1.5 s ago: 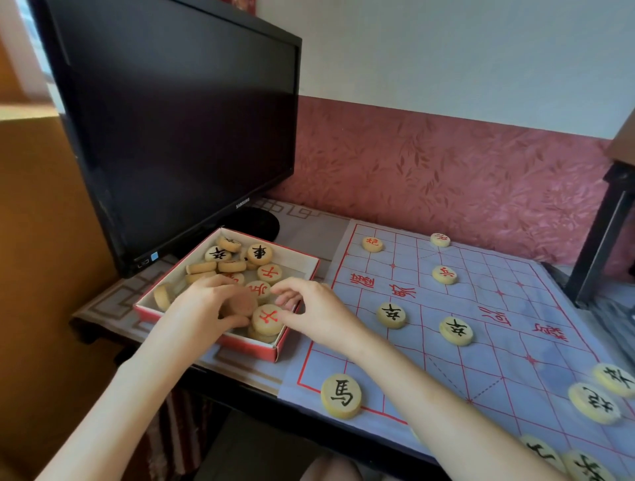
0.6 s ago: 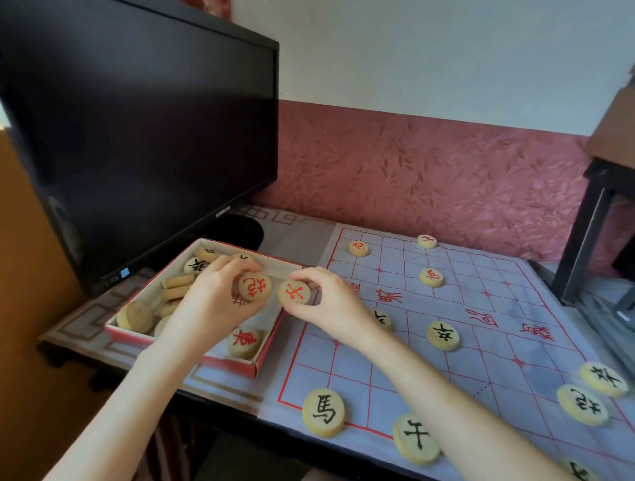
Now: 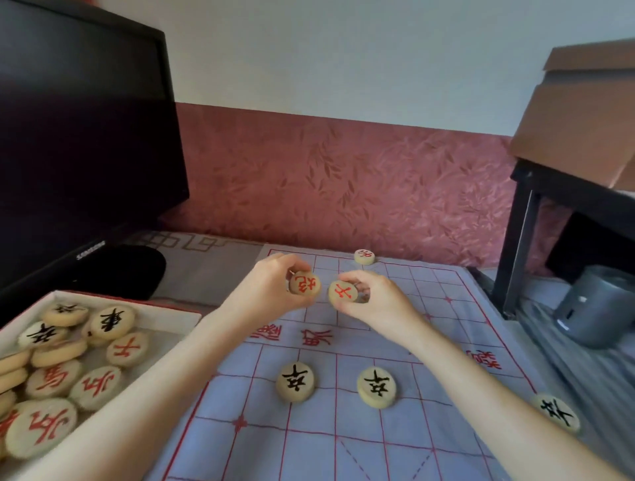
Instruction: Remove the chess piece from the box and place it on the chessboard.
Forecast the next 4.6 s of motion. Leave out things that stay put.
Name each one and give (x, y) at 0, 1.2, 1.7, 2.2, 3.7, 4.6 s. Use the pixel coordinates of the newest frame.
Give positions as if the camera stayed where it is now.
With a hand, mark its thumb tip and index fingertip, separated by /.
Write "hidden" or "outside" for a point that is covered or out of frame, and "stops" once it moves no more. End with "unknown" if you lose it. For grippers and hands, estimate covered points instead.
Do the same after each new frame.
red advisor chess piece: (342, 293) (387, 260) stops
red cannon chess piece: (305, 285) (392, 282) (450, 297) stops
red soldier chess piece: (42, 426) hidden hidden hidden (43, 428) (188, 353)
red chariot chess piece: hidden hidden hidden hidden (83, 458) (262, 348)
left hand: (315, 295)/(311, 263) (401, 288)/(397, 261) (459, 300)/(447, 283) (430, 289)/(428, 277) (56, 448)/(76, 374) (202, 381)/(202, 331)
right hand: (333, 302)/(336, 277) (434, 259)/(429, 250) (471, 271)/(461, 262) (456, 284)/(446, 270) outside/(76, 419) (243, 364)/(247, 329)

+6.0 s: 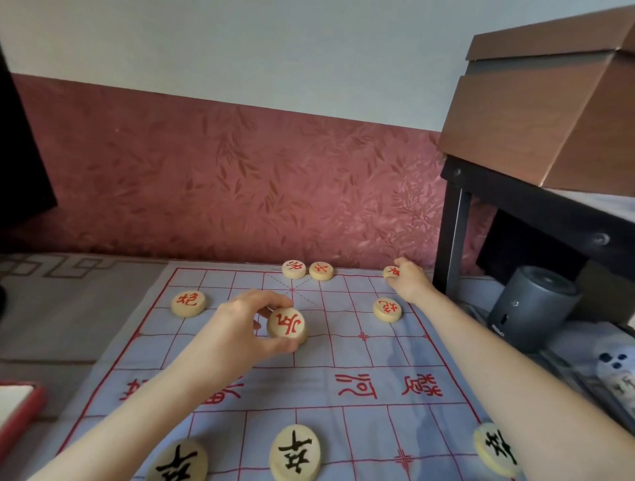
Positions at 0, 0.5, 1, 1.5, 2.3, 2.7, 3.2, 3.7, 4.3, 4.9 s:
red soldier chess piece: (287, 324) (398, 331) (437, 333) stops
red soldier chess piece: hidden hidden hidden hidden hidden outside outside (69, 403) (192, 322) (209, 320)
red advisor chess piece: outside outside outside outside outside outside outside (185, 328) (277, 261) (263, 270)
left hand: (299, 344)/(299, 302) (413, 343)/(403, 306) (445, 341)/(426, 314) (379, 315)/(376, 308) outside outside outside (101, 426)/(94, 366) (210, 337)/(204, 297) (222, 331)/(218, 298)
right hand: (390, 276)/(397, 265) (437, 291)/(421, 280) (478, 326)/(464, 319) (451, 325)/(436, 317) outside outside outside (167, 364)/(173, 309) (267, 271)/(275, 245) (253, 267)/(259, 251)

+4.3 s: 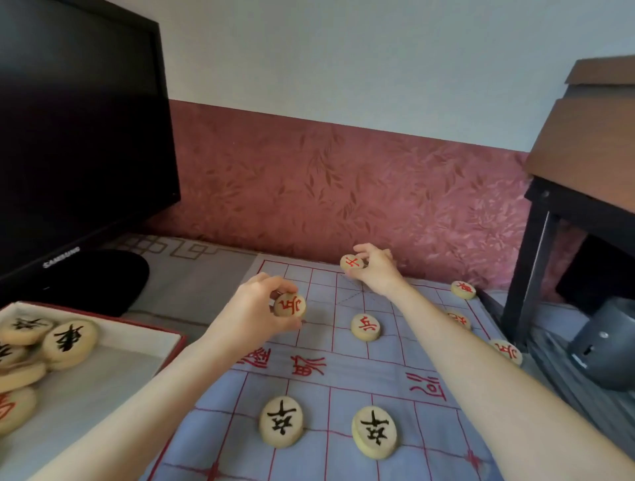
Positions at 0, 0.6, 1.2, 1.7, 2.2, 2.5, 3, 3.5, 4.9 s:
red soldier chess piece: (290, 306) (298, 307) (300, 316) stops
red advisor chess piece: (351, 264) (339, 270) stops
red soldier chess piece: (1, 380) (1, 380) (1, 380) outside outside outside (13, 385) (94, 345) (224, 297)
red horse chess piece: outside outside outside outside (3, 408) (43, 417) (67, 403) (186, 347) (289, 261)
left hand: (303, 321)/(298, 287) (308, 318)/(304, 290) (265, 303)/(274, 282) (32, 371)/(45, 349) (20, 359)/(28, 350) (34, 386)/(33, 364) (36, 392)/(37, 344) (115, 361)/(111, 311) (236, 307)/(233, 279)
right hand: (343, 272)/(351, 249) (332, 267)/(336, 253) (296, 293)/(289, 277) (70, 380)/(71, 352) outside/(17, 383) (26, 420)/(81, 390) (46, 430)/(79, 373) (173, 373)/(189, 324) (282, 260)/(295, 243)

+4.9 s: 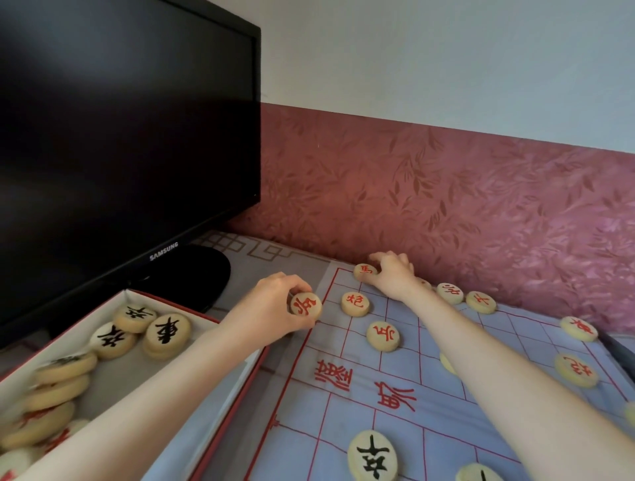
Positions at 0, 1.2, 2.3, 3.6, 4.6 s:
red soldier chess piece: (306, 305) (314, 315) stops
black soldier chess piece: (113, 338) (102, 347) (138, 340) (184, 420) (272, 419)
black chariot chess piece: (167, 332) (167, 332) (203, 358) outside outside
left hand: (317, 318)/(315, 288) (130, 354)/(148, 326) (147, 353)/(152, 306) (207, 448)/(207, 378) (218, 397)/(233, 350)
right hand: (358, 270)/(371, 253) (208, 341)/(208, 306) (189, 380)/(199, 332) outside (275, 480)/(265, 444)

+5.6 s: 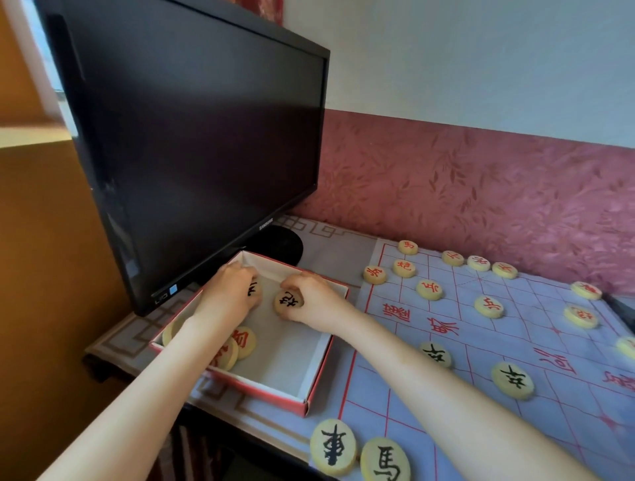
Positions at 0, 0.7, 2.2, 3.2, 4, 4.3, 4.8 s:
black soldier chess piece: (252, 289) (337, 300) (613, 412) (606, 412) stops
black cannon chess piece: (289, 301) (392, 369) stops
red soldier chess piece: (224, 353) (224, 353) (224, 353) (224, 353) (219, 349) (222, 344) (291, 312)
red elephant chess piece: (242, 341) (242, 341) (242, 341) (242, 341) (242, 339) (262, 332) (351, 307)
left hand: (260, 292)/(256, 268) (356, 310)/(351, 277) (630, 439)/(618, 394) (342, 327)/(348, 308) (247, 345)/(220, 324) (240, 341)/(226, 314) (306, 316)/(296, 287)
right hand: (279, 306)/(281, 280) (384, 378)/(378, 344) outside (408, 354)/(397, 325) (241, 356)/(236, 328) (254, 350)/(259, 312) (342, 326)/(342, 288)

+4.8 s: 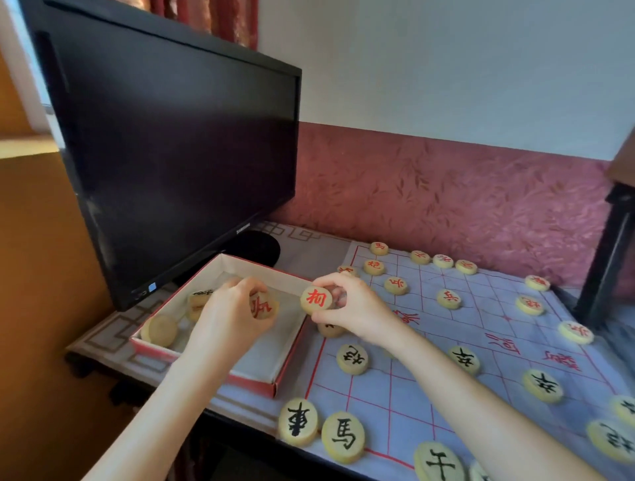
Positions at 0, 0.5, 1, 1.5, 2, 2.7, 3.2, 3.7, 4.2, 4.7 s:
red soldier chess piece: (262, 305) (377, 281) (453, 277) (478, 289) (511, 310) (506, 314) stops
red elephant chess piece: (316, 300) (429, 285) (508, 266) (486, 271) stops
black elephant chess piece: (201, 297) (201, 297) (201, 297) (201, 297) (201, 297) (201, 297) (201, 297) (201, 297) (210, 292) (261, 288)
left hand: (276, 309)/(267, 284) (388, 286)/(382, 265) (463, 280)/(460, 266) (489, 291)/(487, 281) (520, 307)/(517, 297) (455, 274)/(455, 260) (262, 298)/(272, 280) (196, 331)/(197, 299) (196, 321)/(194, 295) (219, 305)/(210, 293)
right hand: (309, 317)/(310, 284) (419, 300)/(421, 272) (499, 278)/(505, 263) (478, 280)/(486, 267) (512, 278)/(509, 266) (495, 278)/(488, 264) (356, 286)/(348, 272) (226, 294)/(235, 276) (196, 300)/(211, 277) (249, 293)/(255, 271)

